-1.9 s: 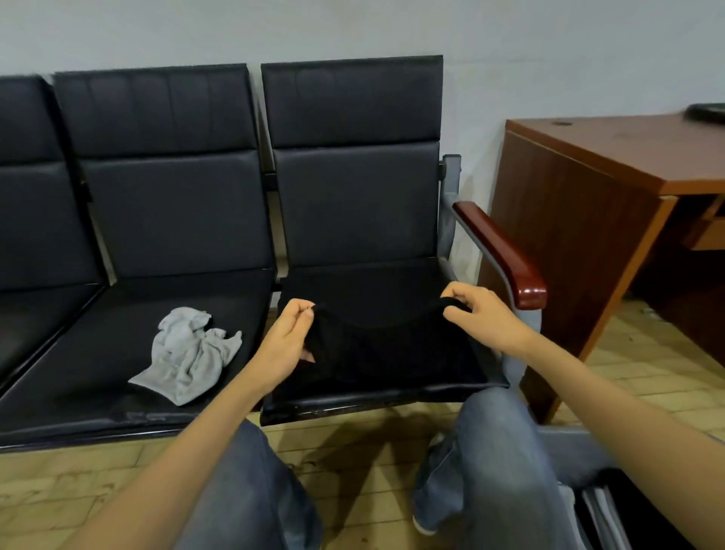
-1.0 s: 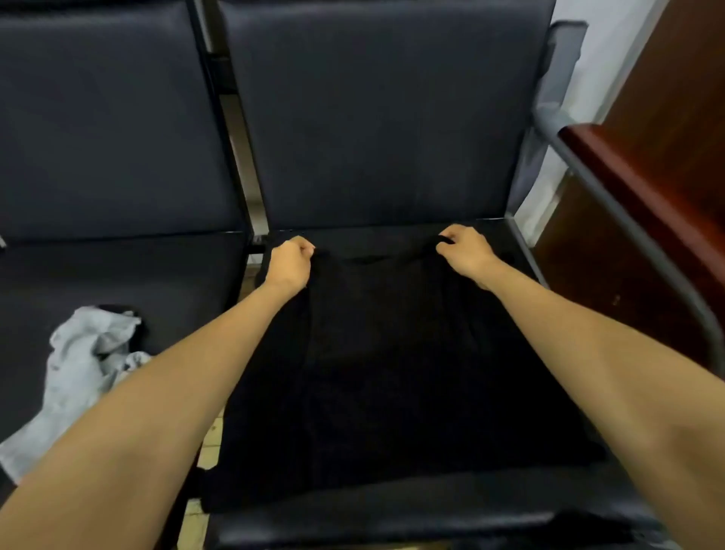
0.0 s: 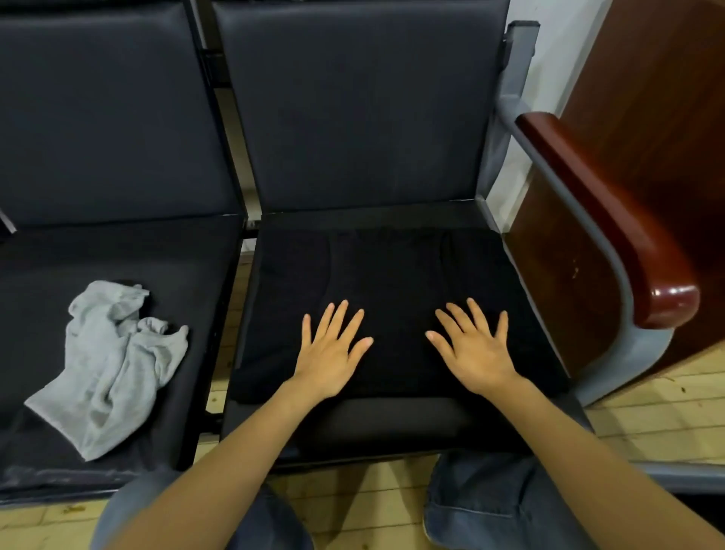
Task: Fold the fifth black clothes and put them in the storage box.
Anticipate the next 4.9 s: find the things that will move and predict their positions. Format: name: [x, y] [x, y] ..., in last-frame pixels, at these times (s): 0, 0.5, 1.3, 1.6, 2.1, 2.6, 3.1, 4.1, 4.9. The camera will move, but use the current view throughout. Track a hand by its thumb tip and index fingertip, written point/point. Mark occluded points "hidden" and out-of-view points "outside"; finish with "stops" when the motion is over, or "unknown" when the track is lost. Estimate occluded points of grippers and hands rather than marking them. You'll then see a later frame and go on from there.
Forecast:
black garment: [391, 312] [376, 311] [363, 318] [374, 317] [372, 303] [413, 313] [409, 310] [422, 307] [380, 312]
left hand: [367, 336]/[358, 305] [323, 359]/[308, 341] [241, 362]/[220, 335] [263, 373]/[237, 376] [264, 358]/[244, 359] [380, 369]/[372, 338] [381, 355]/[374, 351] [358, 367]/[343, 323] [358, 361]/[337, 346]
right hand: [432, 329]/[439, 302] [373, 333]/[378, 302] [351, 345]/[354, 316] [302, 305]/[300, 292] [265, 263]/[274, 255] [374, 248]/[384, 247] [358, 241]/[362, 236] [351, 294]/[354, 265] [411, 292]/[409, 288]

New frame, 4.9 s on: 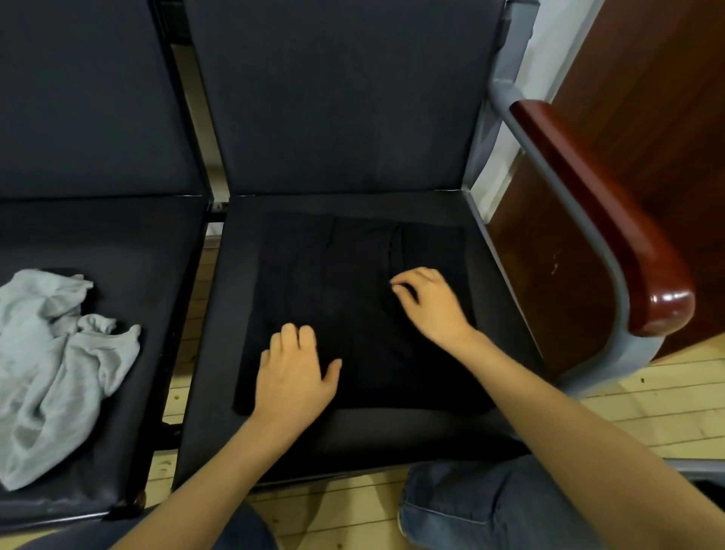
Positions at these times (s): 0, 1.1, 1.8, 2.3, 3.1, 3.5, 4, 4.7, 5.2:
black garment: [362, 312] [364, 312] [361, 312] [347, 308] [323, 312] [324, 312] [324, 313] [328, 316] [348, 429]
left hand: [338, 366]/[316, 350] [446, 401]/[441, 377] [434, 401]/[455, 374] [396, 379]/[418, 362] [329, 353]/[314, 336] [328, 368]/[319, 344] [360, 385]/[339, 358] [272, 430]/[277, 414] [278, 459]/[285, 445]
right hand: [397, 290]/[394, 285] [458, 258]/[460, 249] [440, 257]/[460, 238] [432, 226]/[418, 217] [357, 254]/[356, 238] [354, 236]/[359, 217] [326, 287]/[329, 261] [397, 398]/[379, 383] [435, 438]/[412, 417]

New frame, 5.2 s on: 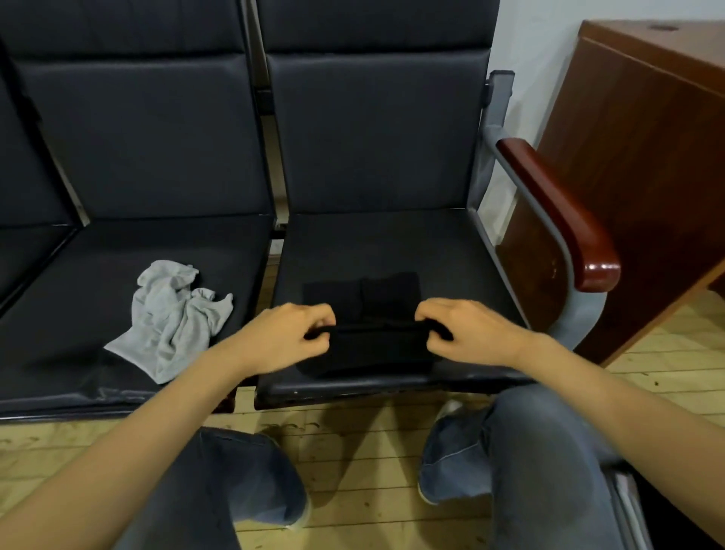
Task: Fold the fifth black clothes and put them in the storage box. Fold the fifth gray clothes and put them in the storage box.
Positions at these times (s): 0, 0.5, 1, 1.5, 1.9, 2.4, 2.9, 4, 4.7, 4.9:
black garment: [372, 323] [367, 313] [367, 299] [360, 304] [365, 308] [404, 324] [706, 421] [598, 514] [622, 548] hidden
left hand: [331, 334]/[335, 330] [321, 274]/[323, 276] [320, 287]/[309, 273] [356, 306]/[342, 288] [342, 310]/[307, 311] [362, 313]/[336, 291] [589, 347]/[631, 354] [564, 456]/[583, 452] [416, 294]/[420, 278] [287, 283]/[289, 272]
right hand: [425, 332]/[412, 323] [398, 282]/[395, 265] [402, 271]/[408, 249] [369, 300]/[372, 277] [398, 293]/[424, 280] [444, 305]/[460, 296] outside outside/[632, 546] [518, 310]/[517, 279] [394, 274]/[387, 244]

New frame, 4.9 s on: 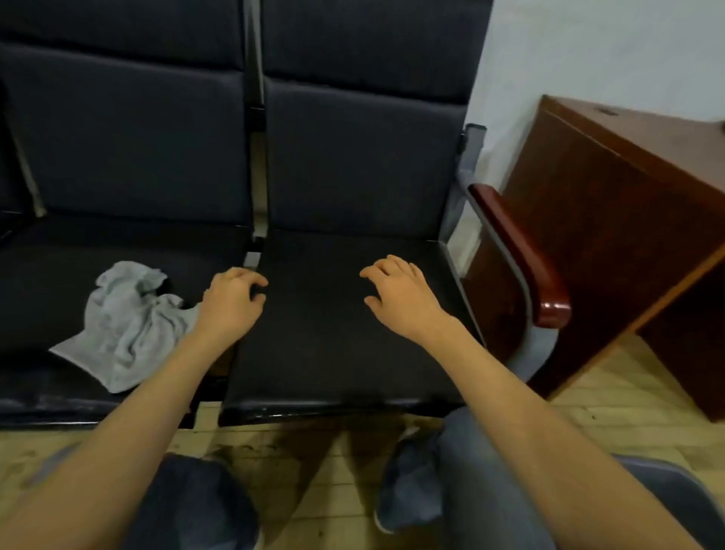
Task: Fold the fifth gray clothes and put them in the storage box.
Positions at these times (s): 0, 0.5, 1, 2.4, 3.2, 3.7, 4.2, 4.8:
gray tank top: [127, 327] [126, 317] [134, 328] [353, 316] [356, 310] [365, 301] [361, 315] [345, 296]
left hand: [259, 297]/[262, 286] [124, 327]/[99, 316] [136, 333]/[142, 325] [305, 331]/[302, 306] [306, 329]/[297, 326] [313, 267]/[317, 257] [297, 267]/[297, 253] [251, 279]/[245, 274]
right hand: [366, 295]/[361, 266] [199, 311]/[202, 289] [182, 303]/[185, 305] [345, 329]/[364, 300] [385, 319]/[382, 312] [325, 301]/[335, 282] [402, 332]/[411, 336] [357, 222]/[343, 203]

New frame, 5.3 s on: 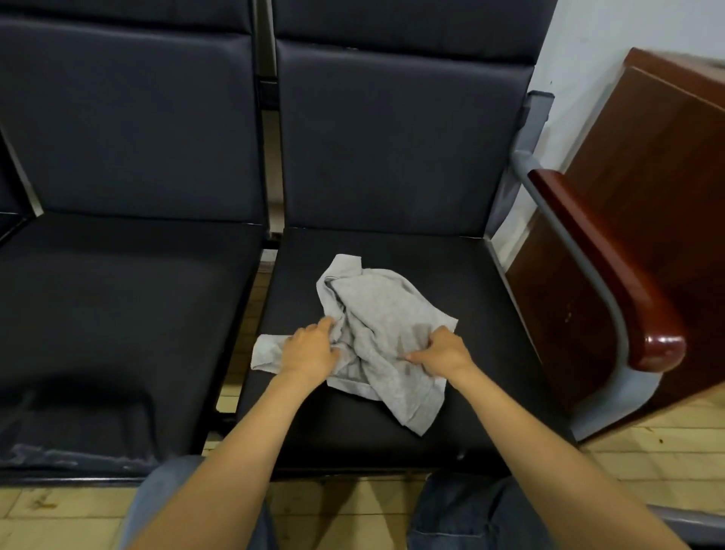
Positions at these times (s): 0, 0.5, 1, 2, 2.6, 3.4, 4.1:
gray tank top: [376, 337] [376, 351] [373, 339] [377, 352] [382, 361] [373, 359] [388, 361]
left hand: [338, 345]/[331, 318] [350, 361]/[321, 339] [329, 385]/[327, 380] [349, 308]/[337, 319] [331, 372]/[313, 357] [310, 358]/[301, 342] [360, 350]/[339, 344]
right hand: [401, 356]/[423, 348] [437, 355]/[449, 358] [462, 186]/[459, 178] [418, 356]/[428, 311] [438, 338]/[440, 339] [421, 349]/[423, 330] [489, 297]/[487, 306]

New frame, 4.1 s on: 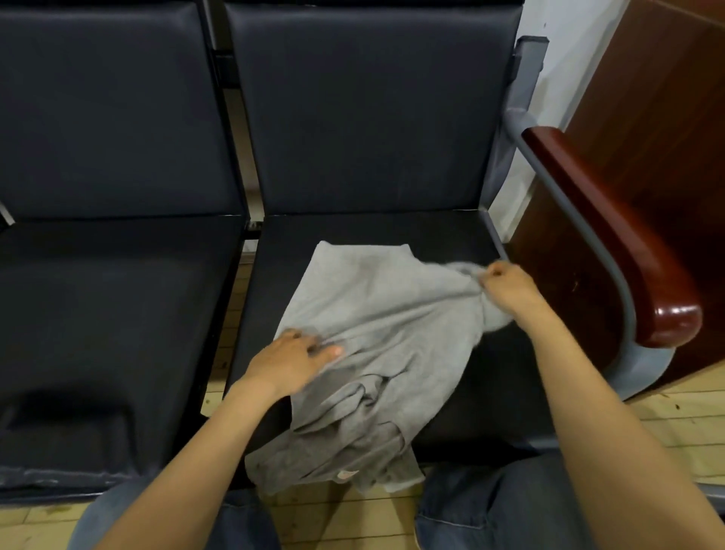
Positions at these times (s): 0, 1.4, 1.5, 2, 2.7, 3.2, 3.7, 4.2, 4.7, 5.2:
gray tank top: [376, 352] [386, 364] [387, 364] [401, 361] [383, 347] [369, 333] [375, 330] [372, 328] [365, 316] [363, 310]
left hand: [342, 343]/[324, 337] [336, 315]/[316, 284] [338, 315]/[319, 286] [358, 324]/[349, 308] [350, 303]/[331, 277] [336, 262]/[326, 239] [339, 309]/[325, 280] [350, 328]/[334, 296] [411, 349]/[394, 338] [367, 332]/[368, 333]
right hand: [481, 275]/[480, 284] [482, 251]/[478, 233] [474, 280]/[479, 255] [421, 288]/[442, 268] [410, 273]/[418, 252] [409, 301]/[414, 276] [437, 297]/[468, 284] [442, 274]/[447, 272] [447, 297]/[462, 280] [450, 302]/[453, 298]

